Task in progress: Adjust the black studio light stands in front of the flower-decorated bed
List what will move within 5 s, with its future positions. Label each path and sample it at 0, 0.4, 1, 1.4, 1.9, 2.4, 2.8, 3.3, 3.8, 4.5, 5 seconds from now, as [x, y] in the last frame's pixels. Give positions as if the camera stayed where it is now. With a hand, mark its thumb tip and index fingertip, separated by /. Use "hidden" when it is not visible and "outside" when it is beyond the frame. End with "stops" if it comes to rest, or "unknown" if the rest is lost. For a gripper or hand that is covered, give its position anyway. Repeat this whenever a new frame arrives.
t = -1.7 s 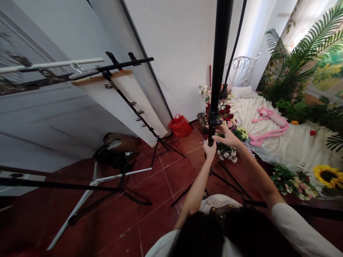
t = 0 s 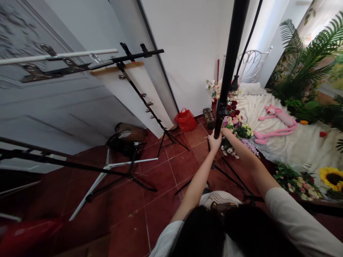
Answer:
black light stand with dome reflector lamp: [221, 109] [221, 110] [220, 130] stops
black light stand with red-striped LED light: [322, 208] [322, 208] [322, 208] outside outside outside outside outside [335, 208] [327, 206] [321, 208]
left hand: [220, 133]/[220, 135] [217, 146]/[213, 140] [266, 184]/[268, 187] [339, 220]/[331, 214] [330, 216]/[320, 211] [328, 216]/[317, 210] [323, 217]/[318, 210] unknown

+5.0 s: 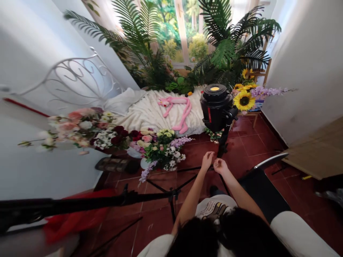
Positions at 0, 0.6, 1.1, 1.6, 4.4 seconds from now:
black light stand with dome reflector lamp: [80, 205] [80, 205] [33, 195] [55, 181] [23, 184]
left hand: [214, 153]/[214, 153] [139, 201]/[144, 200] [116, 207]/[111, 207] [113, 189]/[120, 192] [133, 193]/[124, 197]
right hand: [215, 159]/[219, 160] [153, 177]/[156, 176] unknown

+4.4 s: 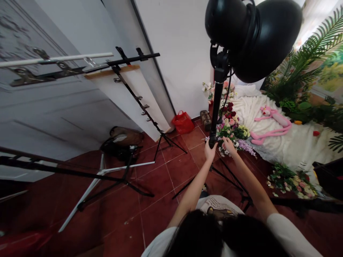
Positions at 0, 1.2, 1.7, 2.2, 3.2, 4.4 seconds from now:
black light stand with dome reflector lamp: [217, 104] [217, 134] stops
black light stand with red-striped LED light: [316, 206] [335, 206] [329, 203] [341, 204] outside [309, 204]
left hand: [216, 145]/[211, 141] [307, 199]/[304, 204] [304, 198]/[301, 204] [301, 200]/[300, 197] [317, 206]/[313, 203] [239, 158]/[239, 160]
right hand: [222, 138]/[222, 141] [304, 213]/[301, 223] [313, 217]/[320, 222] [308, 190]/[307, 195] [305, 212]/[298, 217] [256, 172]/[259, 174]

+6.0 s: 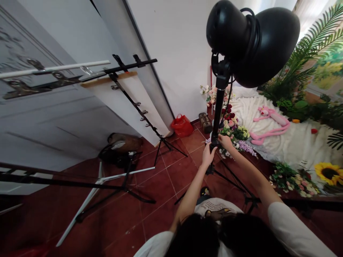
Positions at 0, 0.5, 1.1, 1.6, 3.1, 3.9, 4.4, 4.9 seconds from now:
black light stand with dome reflector lamp: [218, 111] [218, 111] [219, 111] [220, 108] [219, 108] [219, 110] [241, 134] [241, 134]
black light stand with red-striped LED light: [316, 204] [316, 204] [316, 204] [316, 204] [316, 204] [316, 204] [316, 204] outside
left hand: [216, 147]/[213, 142] [216, 147]/[214, 143] [214, 149]/[213, 142] [216, 148]/[213, 141] [214, 145]/[214, 141] [214, 147]/[211, 144] [279, 184]/[278, 182] unknown
right hand: [218, 137]/[218, 139] [217, 140]/[218, 140] [210, 145]/[211, 144] [209, 124]/[210, 130] [214, 137]/[218, 136] [280, 181]/[277, 178] [319, 202]/[310, 199] [320, 218]/[300, 215]

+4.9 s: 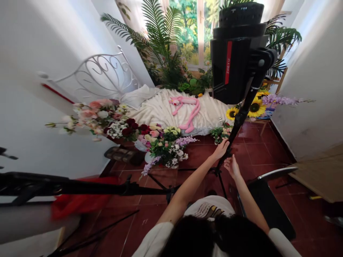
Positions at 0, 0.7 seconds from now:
right hand: [233, 153]/[228, 160] [226, 153]/[229, 158]

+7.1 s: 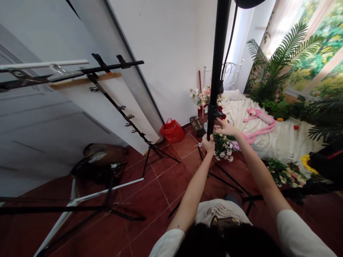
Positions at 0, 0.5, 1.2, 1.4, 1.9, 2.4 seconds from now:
black light stand with dome reflector lamp: [213, 109] [213, 106] [216, 103] [215, 104] [214, 106] [198, 104]
left hand: [211, 133]/[212, 137] [213, 138]/[210, 136] [214, 143]/[209, 142] [214, 143]/[209, 142] [214, 143]/[209, 142] [214, 159]/[208, 155]
right hand: [212, 131]/[210, 123] [202, 111]/[204, 109] [211, 142]/[211, 134] [214, 139]/[213, 138] unknown

